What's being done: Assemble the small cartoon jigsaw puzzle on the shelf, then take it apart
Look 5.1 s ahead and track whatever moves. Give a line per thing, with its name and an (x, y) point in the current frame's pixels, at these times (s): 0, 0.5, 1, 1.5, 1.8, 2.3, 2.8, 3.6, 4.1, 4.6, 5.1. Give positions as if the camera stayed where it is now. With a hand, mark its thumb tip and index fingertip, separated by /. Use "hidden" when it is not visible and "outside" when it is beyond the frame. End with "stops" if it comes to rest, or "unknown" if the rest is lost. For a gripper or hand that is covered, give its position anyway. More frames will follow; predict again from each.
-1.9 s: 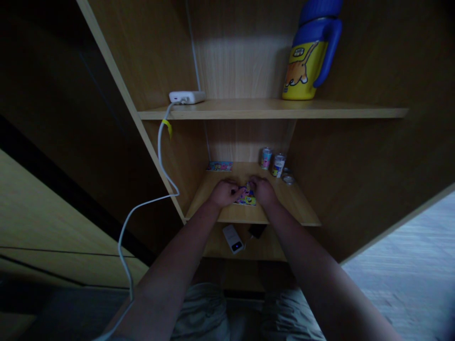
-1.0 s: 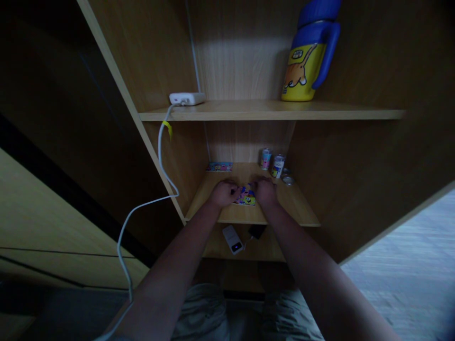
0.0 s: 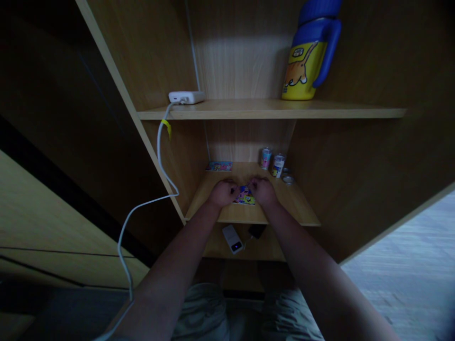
right hand: (250, 182)/(250, 187) (253, 181)/(255, 186) (258, 185)/(254, 183) (263, 184)/(260, 180) (245, 189)/(245, 186) (243, 191)/(244, 187) (245, 189)/(243, 186) (245, 189)/(241, 186) (245, 188)/(240, 187) (246, 188)/(243, 187) (248, 185)/(245, 183)

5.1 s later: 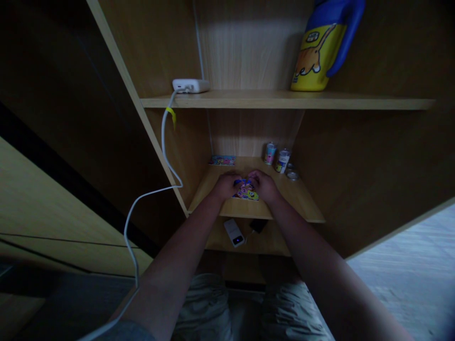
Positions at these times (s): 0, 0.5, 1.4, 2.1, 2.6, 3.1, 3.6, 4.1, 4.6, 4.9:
right hand: (252, 180)/(248, 178) (253, 178)/(250, 176) (255, 180)/(248, 181) (253, 178)/(250, 180) (253, 194)/(253, 193) (267, 184)/(266, 186) (254, 191)/(251, 190) (254, 190)/(256, 193) stops

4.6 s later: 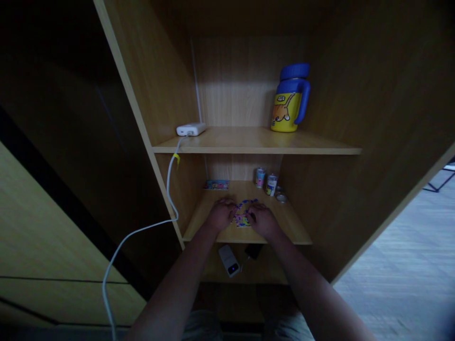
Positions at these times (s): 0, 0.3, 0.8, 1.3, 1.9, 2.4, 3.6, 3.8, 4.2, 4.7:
right hand: (248, 215)/(249, 217) (248, 215)/(249, 217) (248, 215)/(248, 217) (248, 215)/(248, 217) (249, 215)/(249, 217) (249, 215)/(249, 216) (240, 218)/(235, 215) (240, 218)/(235, 215) (240, 218)/(235, 215) (241, 217)/(235, 210)

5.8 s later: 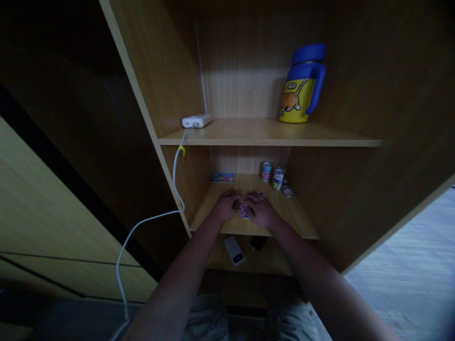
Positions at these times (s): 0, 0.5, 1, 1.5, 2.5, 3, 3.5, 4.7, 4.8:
left hand: (238, 202)/(243, 202) (239, 203)/(243, 205) (237, 201)/(240, 199) (233, 196)/(230, 194) (238, 202)/(235, 199) stops
right hand: (246, 209)/(243, 202) (246, 209)/(242, 200) (245, 209)/(241, 200) (243, 210)/(241, 202) (244, 199)/(242, 192) (242, 196)/(242, 194) (238, 200)/(236, 199) (243, 204)/(232, 201) (242, 204)/(232, 201)

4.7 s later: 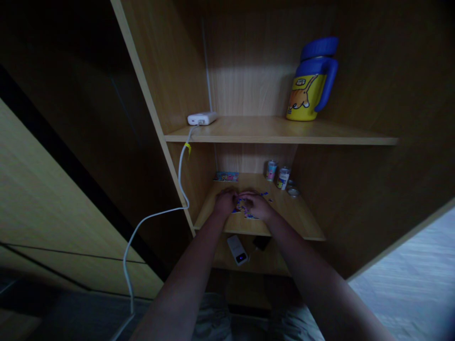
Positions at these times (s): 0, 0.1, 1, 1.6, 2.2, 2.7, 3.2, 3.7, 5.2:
right hand: (247, 203)/(236, 200) (246, 203)/(236, 200) (244, 202)/(241, 198) (245, 204)/(239, 201) (254, 199)/(247, 194) (250, 204)/(244, 201) (249, 203)/(244, 200) (251, 200)/(248, 197) (256, 203)/(255, 203)

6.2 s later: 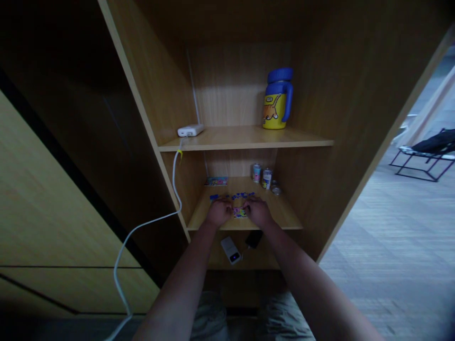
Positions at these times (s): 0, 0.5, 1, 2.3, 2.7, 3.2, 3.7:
left hand: (235, 208)/(233, 206) (233, 205)/(230, 204) (233, 205)/(230, 202) (230, 201)/(228, 198) stops

